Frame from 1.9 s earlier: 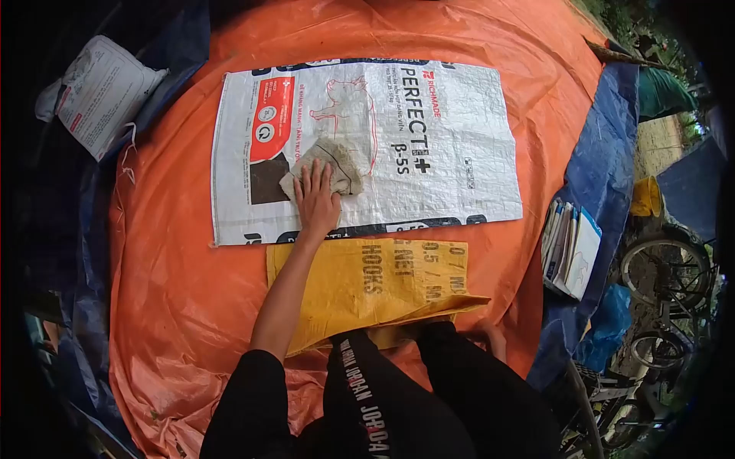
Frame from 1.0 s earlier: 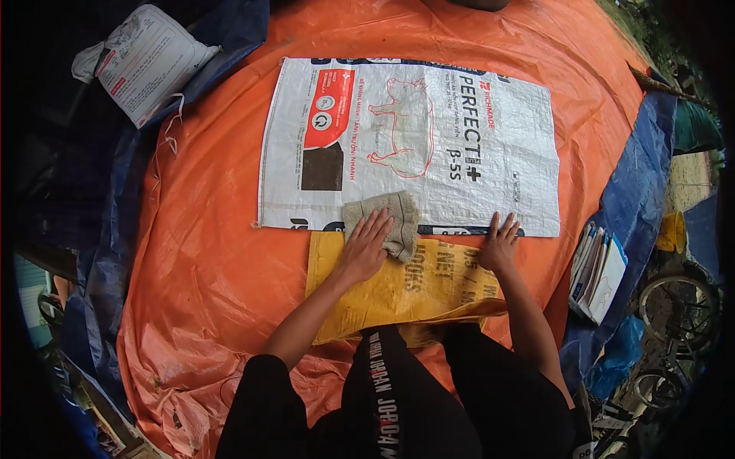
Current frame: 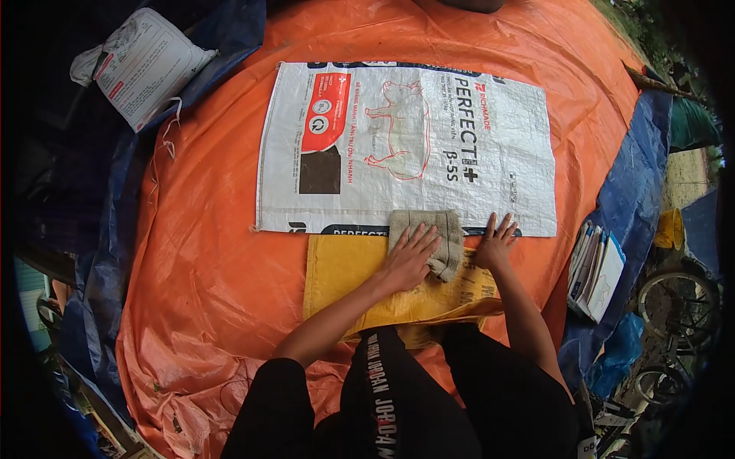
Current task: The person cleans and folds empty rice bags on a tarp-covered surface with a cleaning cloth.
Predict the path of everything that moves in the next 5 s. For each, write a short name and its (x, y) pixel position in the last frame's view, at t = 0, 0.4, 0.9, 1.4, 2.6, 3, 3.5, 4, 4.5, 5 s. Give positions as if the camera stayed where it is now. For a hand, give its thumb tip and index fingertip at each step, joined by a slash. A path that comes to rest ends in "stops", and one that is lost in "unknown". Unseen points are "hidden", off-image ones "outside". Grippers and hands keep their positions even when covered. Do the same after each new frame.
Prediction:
folded beige cleaning cloth: (427, 241) (421, 214) (279, 194) (336, 205) (269, 172) (306, 185) (436, 193) (348, 152) (268, 155) (319, 199)
white woven sack with red pig print: (410, 146) (410, 146) (410, 146) (410, 146) (410, 146) (410, 146) (410, 146) (410, 146) (410, 146) (408, 162)
left hand: (423, 263)/(434, 234) (420, 233)/(425, 202) (289, 215)/(281, 184) (348, 234)/(352, 205) (281, 190)/(278, 162) (324, 211)/(326, 183) (444, 219)/(457, 194) (362, 177)/(366, 149) (282, 171)/(279, 146) (330, 227)/(339, 202)

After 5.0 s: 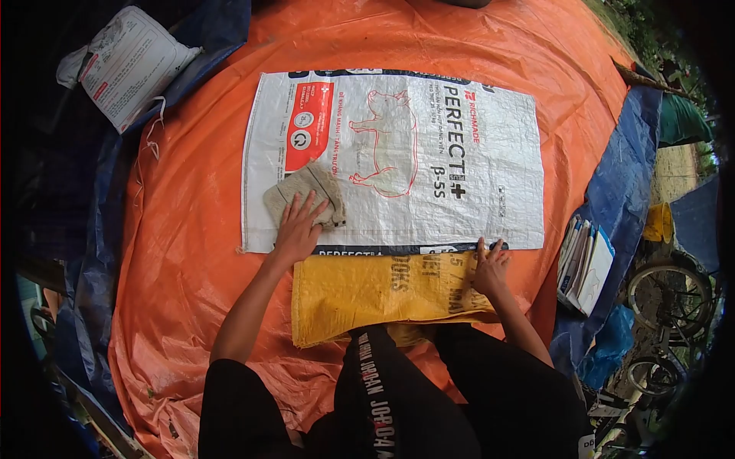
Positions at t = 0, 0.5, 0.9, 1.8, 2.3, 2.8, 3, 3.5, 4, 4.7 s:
folded beige cleaning cloth: (305, 199) (414, 176) (358, 155) (251, 154) (343, 219) (423, 188) (387, 181) (254, 174) (385, 217) (385, 154)
white woven sack with red pig print: (395, 160) (392, 155) (392, 155) (396, 161) (407, 199) stops
left hand: (317, 227)/(326, 201) (424, 204)/(433, 177) (368, 179)/(371, 150) (265, 177)/(263, 151) (355, 252)/(365, 225) (429, 215)/(441, 190) (395, 206)/(405, 181) (270, 200)/(269, 172) (391, 247)/(406, 222) (397, 179)/(402, 154)
right hand: (472, 276)/(483, 238) (472, 283)/(481, 238) (474, 287)/(483, 237) (415, 251)/(415, 249) (449, 284)/(489, 237) (448, 281)/(495, 235) stops

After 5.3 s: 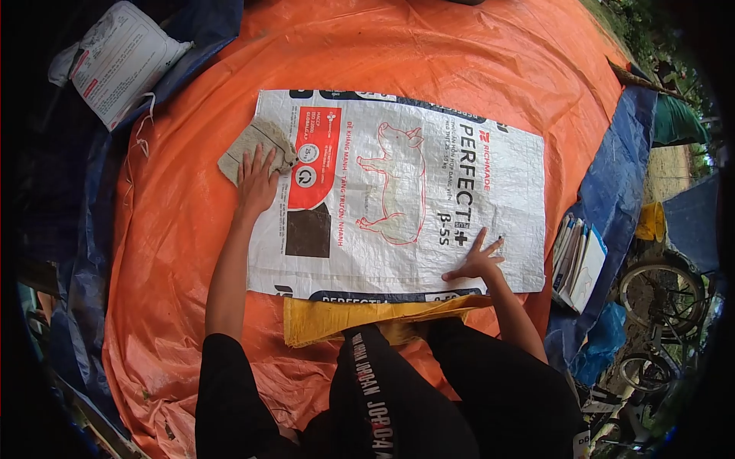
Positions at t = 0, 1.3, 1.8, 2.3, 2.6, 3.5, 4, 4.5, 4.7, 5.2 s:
folded beige cleaning cloth: (256, 153) (328, 124) (259, 141) (393, 182) (429, 154) (254, 111) (368, 153) (433, 139) (380, 117) (255, 134)
left hand: (275, 175)/(273, 149) (346, 145)/(347, 119) (280, 161)/(276, 136) (405, 213)/(417, 188) (438, 182)/(452, 160) (273, 122)/(269, 103) (382, 184)/(389, 158) (444, 169)/(449, 142) (398, 140)/(393, 113) (274, 150)/(269, 129)

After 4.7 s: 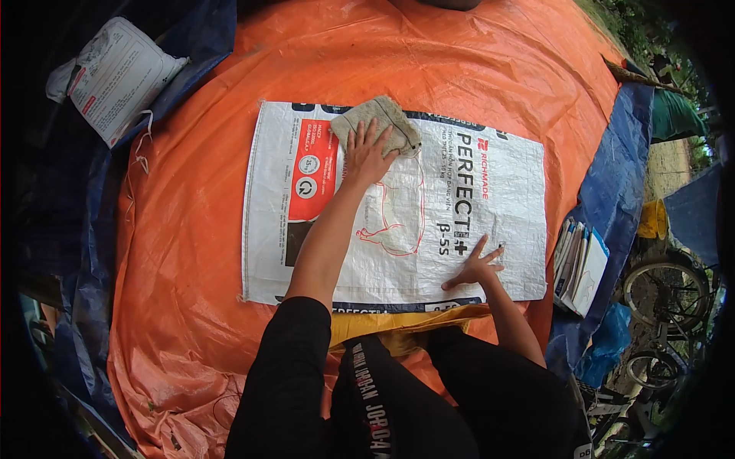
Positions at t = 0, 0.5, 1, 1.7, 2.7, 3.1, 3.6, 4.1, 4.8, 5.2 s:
folded beige cleaning cloth: (376, 130) (252, 150) (373, 232) (373, 232) (378, 196) (429, 234) (538, 249) (438, 248) (518, 227) (540, 227)
white woven sack with red pig print: (399, 208) (399, 208) (399, 208) (391, 179) (398, 181) stops
left hand: (394, 152)/(389, 125) (272, 165)/(266, 145) (336, 214)/(334, 196) (240, 189)/(230, 175) unknown
right hand: (440, 287)/(491, 240) (441, 287)/(492, 238) (441, 287)/(492, 241) (461, 228)/(484, 192) (365, 226)/(368, 190) (425, 263)/(424, 232) (526, 262)/(538, 245) (420, 271)/(426, 259) (503, 236)/(516, 213) (524, 233)/(534, 215)

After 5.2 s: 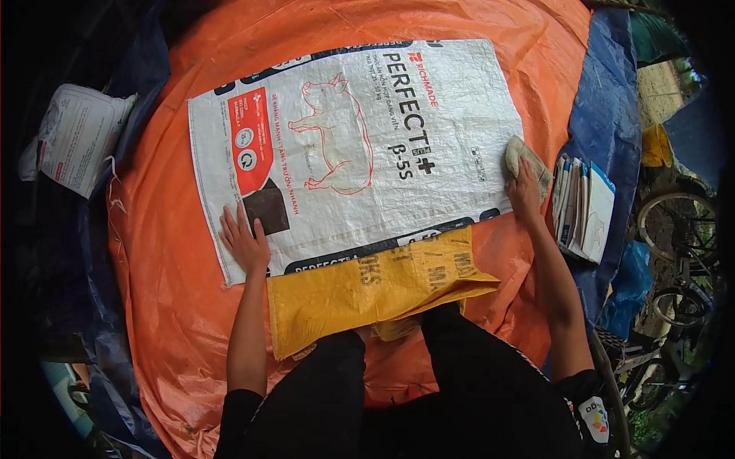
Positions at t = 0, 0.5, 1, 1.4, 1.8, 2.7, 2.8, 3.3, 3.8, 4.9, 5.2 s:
folded beige cleaning cloth: (527, 170) (374, 214) (462, 170) (523, 162) (469, 184) (444, 160) (475, 157) (519, 157) (364, 209) (519, 138) (520, 164)
right hand: (510, 179)/(518, 157) (370, 241)/(349, 218) (445, 183)/(449, 151) (505, 163)/(515, 143) (455, 203)/(455, 178) (424, 170)/(425, 141) (455, 163)/(459, 137) (502, 155)/(505, 142) (360, 240)/(338, 220) (500, 137)/(505, 119) (501, 165)/(507, 147)

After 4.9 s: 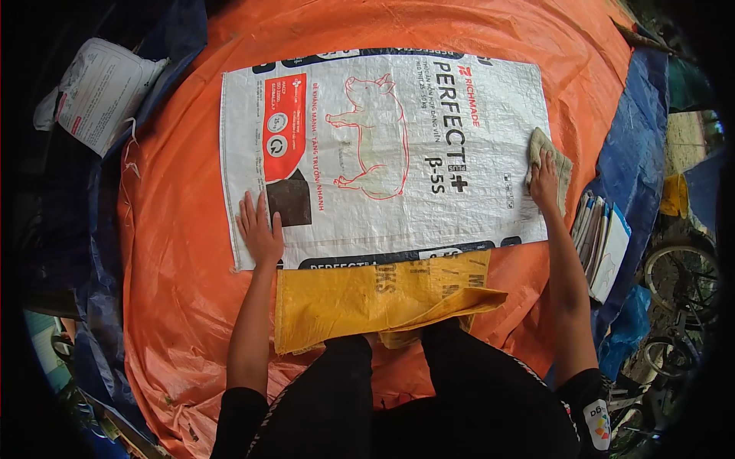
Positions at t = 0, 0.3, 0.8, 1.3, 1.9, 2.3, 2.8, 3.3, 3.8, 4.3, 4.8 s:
folded beige cleaning cloth: (549, 168) (546, 193) (381, 180) (450, 150) (552, 170) (495, 190) (394, 156) (472, 138) (552, 158) (472, 173) (415, 118)
right hand: (532, 165)/(540, 147) (530, 193)/(538, 175) (370, 212)/(357, 184) (429, 162)/(434, 135) (535, 165)/(546, 152) (477, 200)/(483, 177) (376, 179)/(372, 151) (454, 146)/(458, 121) (536, 154)/(545, 142) (452, 188)/(455, 163) (396, 134)/(396, 109)

